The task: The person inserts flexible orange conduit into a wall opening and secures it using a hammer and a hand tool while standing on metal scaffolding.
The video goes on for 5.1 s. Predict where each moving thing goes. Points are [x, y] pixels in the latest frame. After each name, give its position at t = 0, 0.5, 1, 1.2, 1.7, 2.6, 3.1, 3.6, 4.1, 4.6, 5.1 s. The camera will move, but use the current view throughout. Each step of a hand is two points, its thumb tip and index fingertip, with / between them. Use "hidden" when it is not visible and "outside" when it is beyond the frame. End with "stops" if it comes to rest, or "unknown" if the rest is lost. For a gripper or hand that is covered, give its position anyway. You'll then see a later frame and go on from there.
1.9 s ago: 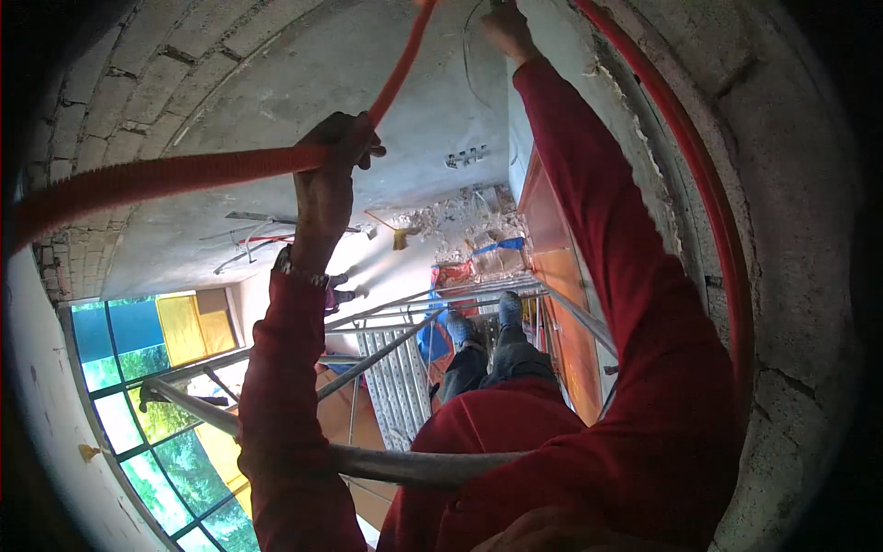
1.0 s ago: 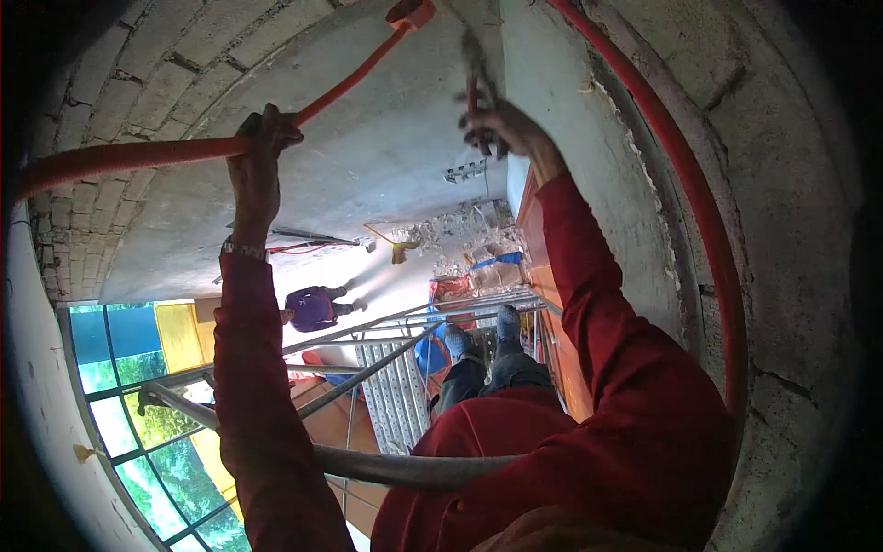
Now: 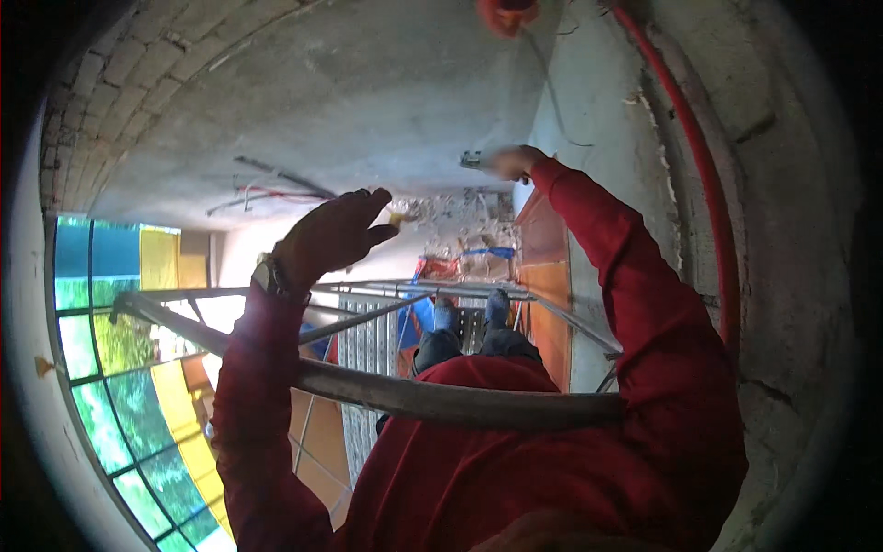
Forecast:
metal pliers: [483, 163] [454, 147] [495, 244] [519, 239] [533, 211] [521, 106] [432, 171] [370, 214] [353, 275] [340, 299] [349, 305]
left hand: [392, 238]/[384, 205] [433, 311]/[451, 275] unknown
right hand: [507, 179]/[507, 177] [509, 141]/[502, 135] [546, 263]/[531, 242] [569, 267]/[562, 250] [573, 237]/[573, 228] [556, 170]/[581, 126] [593, 317]/[634, 274] [624, 361]/[645, 339] [672, 294]/[704, 260] [703, 184]/[726, 186] [708, 186]/[720, 203]

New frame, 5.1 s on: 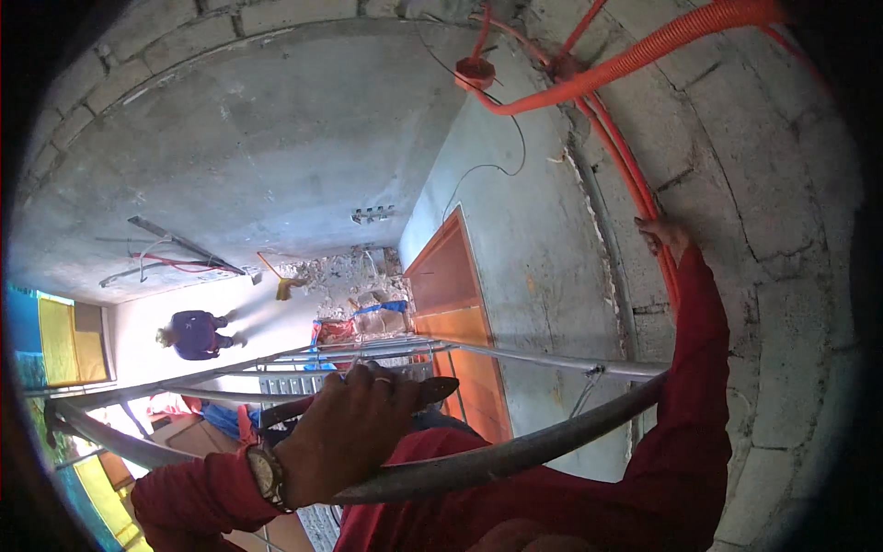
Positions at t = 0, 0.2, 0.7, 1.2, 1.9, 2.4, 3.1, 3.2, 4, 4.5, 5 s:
metal pliers: [400, 396] [395, 397] [397, 398] [391, 399] [386, 397] [391, 398] [389, 407] [400, 406] [375, 401] [385, 406] [383, 403]
left hand: [393, 424]/[394, 391] [390, 423]/[385, 397] [383, 425]/[380, 401] [382, 427]/[393, 399] [376, 428]/[371, 401] [390, 428]/[369, 411] [392, 419]/[424, 382] [403, 406]/[436, 374] [371, 425]/[396, 393] [377, 432]/[361, 415] [376, 425]/[358, 407]
right hand: [633, 223]/[642, 234] [628, 224]/[643, 234] [627, 227]/[643, 236] [624, 228]/[632, 237] [619, 232]/[634, 238] [620, 229]/[637, 241] [609, 217]/[609, 212] [622, 229]/[623, 222] [624, 235]/[638, 247] stops

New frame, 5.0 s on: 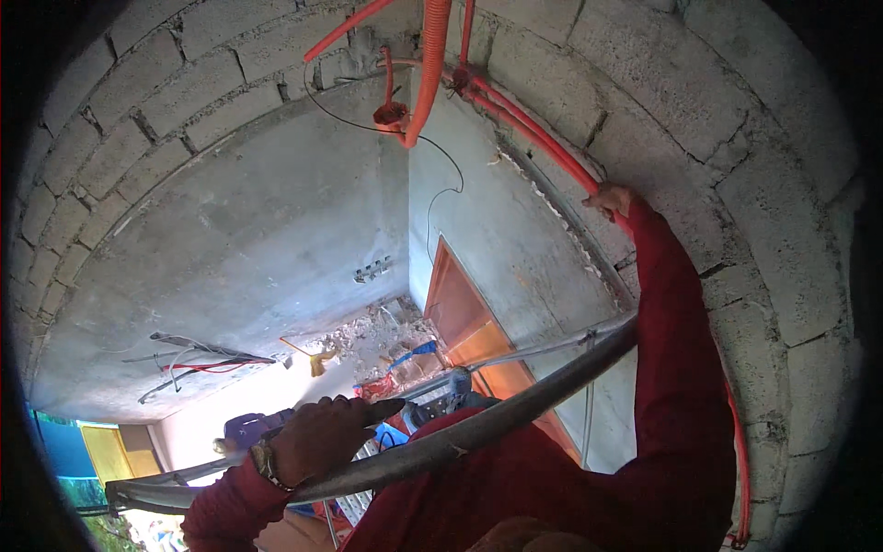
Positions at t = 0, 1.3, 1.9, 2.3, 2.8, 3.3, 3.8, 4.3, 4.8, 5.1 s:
orange corrugated flexible conduit with junction box: [432, 66] [432, 66] [432, 66] [432, 66] [432, 66] [432, 66] outside outside [387, 61] [442, 49]
metal pliers: [373, 413] [373, 415] [370, 413] [368, 410] [364, 412] [370, 415] [369, 406] [367, 411] [366, 393] [315, 329]
left hand: [370, 432]/[354, 421] [371, 441]/[367, 416] [377, 440]/[374, 414] [363, 428]/[379, 403] [374, 437]/[360, 414] [370, 439]/[390, 413] [349, 420]/[371, 399] [368, 427]/[359, 414] [365, 412]/[377, 380] [333, 333]/[321, 338]
right hand: [583, 203]/[598, 206] [584, 209]/[601, 213] [583, 206]/[588, 200] [581, 205]/[590, 189] [495, 141]/[505, 103] [392, 75]/[401, 69] [395, 47]/[402, 42] outside [366, 114]/[380, 91] [413, 237]/[440, 227]

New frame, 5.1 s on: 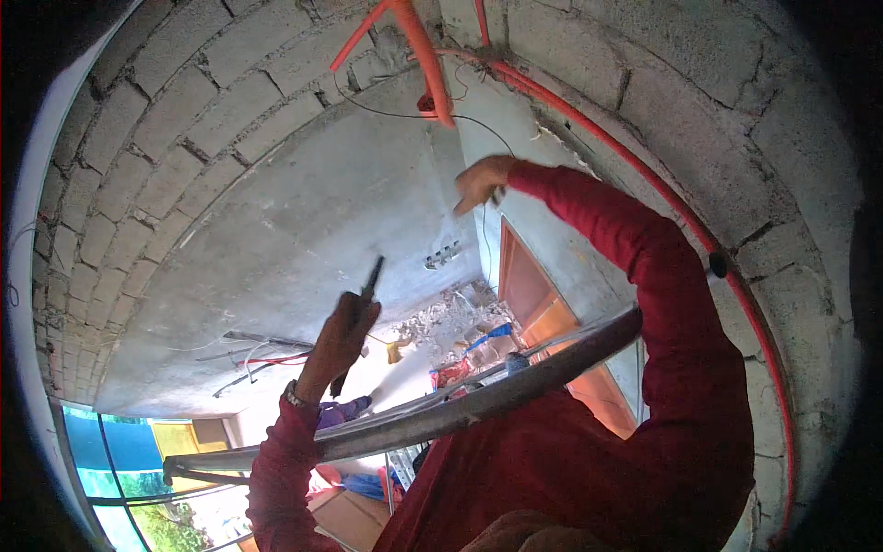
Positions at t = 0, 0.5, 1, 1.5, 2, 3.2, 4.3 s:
orange corrugated flexible conduit with junction box: [424, 52] [424, 52] [430, 62] [357, 128] [422, 104] [421, 118] [454, 121]
metal pliers: [362, 304] [352, 225] [484, 257] [513, 163] [465, 84] [437, 90] [492, 200]
left hand: [378, 307]/[368, 312] [368, 228]/[352, 221] [460, 127]/[449, 126] [398, 168]/[397, 170] [449, 156]/[447, 162] [459, 163]/[456, 164] [445, 165]/[445, 160]
right hand: [456, 217]/[484, 205] [378, 278]/[362, 245] [482, 270]/[481, 268] [501, 180]/[500, 177] [465, 98]/[464, 97] [453, 98]/[442, 93] [496, 218]/[494, 205]

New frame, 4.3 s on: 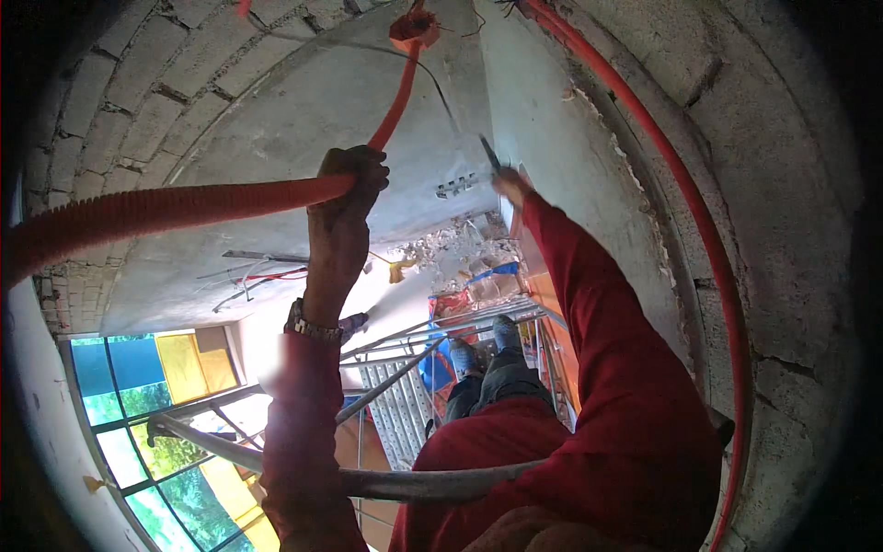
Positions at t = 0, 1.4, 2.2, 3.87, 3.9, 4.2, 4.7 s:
orange corrugated flexible conduit with junction box: [283, 195] [219, 183] [155, 141] [109, 140] [106, 139] [107, 129] [167, 187]
metal pliers: [493, 159] [515, 292] [497, 280] [505, 295] stops
left hand: [375, 170]/[376, 161] [346, 165]/[343, 160] [279, 121]/[284, 118] [294, 188]/[292, 168] [294, 181]/[293, 167] [293, 173]/[294, 166] [274, 164]/[280, 155]
right hand: [494, 182]/[494, 165] [499, 298]/[504, 298] [494, 304]/[497, 303] [489, 290]/[491, 290] [488, 289]/[490, 288] [490, 285]/[491, 285] [503, 310]/[505, 310]

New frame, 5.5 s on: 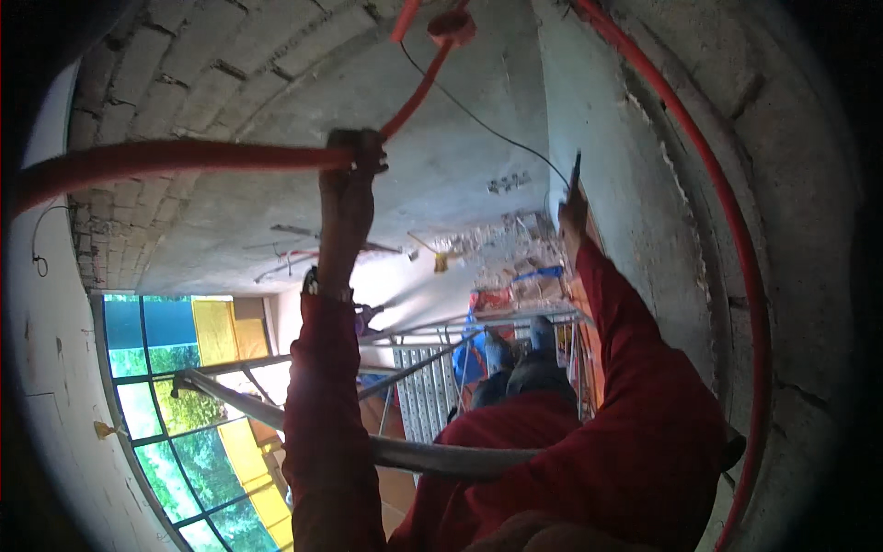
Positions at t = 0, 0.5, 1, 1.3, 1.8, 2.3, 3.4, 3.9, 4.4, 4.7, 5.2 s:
orange corrugated flexible conduit with junction box: [283, 159] [310, 118] [317, 138] [332, 138] [345, 126] [334, 129] [311, 149] [302, 157] [291, 156] [287, 157] [282, 159]
metal pliers: [574, 182] [568, 150] [560, 133] [530, 52] [529, 46] [529, 40] [549, 33] [549, 30] [550, 26] [550, 24] [540, 24]
left hand: [375, 133]/[379, 133] [373, 130]/[385, 115] [394, 132]/[395, 126] [413, 133]/[411, 131] [429, 132]/[430, 133] [421, 131]/[420, 134] [389, 135]/[393, 133] [374, 141]/[379, 137] [359, 139]/[364, 136] stops
right hand: [566, 201]/[576, 182] [558, 155]/[562, 146] [561, 159]/[563, 142] [540, 75]/[542, 51] [499, 28]/[502, 15] [520, 53]/[522, 46] [546, 36]/[541, 33] [549, 31]/[549, 26] [550, 33]/[554, 29] [545, 37]/[549, 33] [531, 38]/[537, 39]

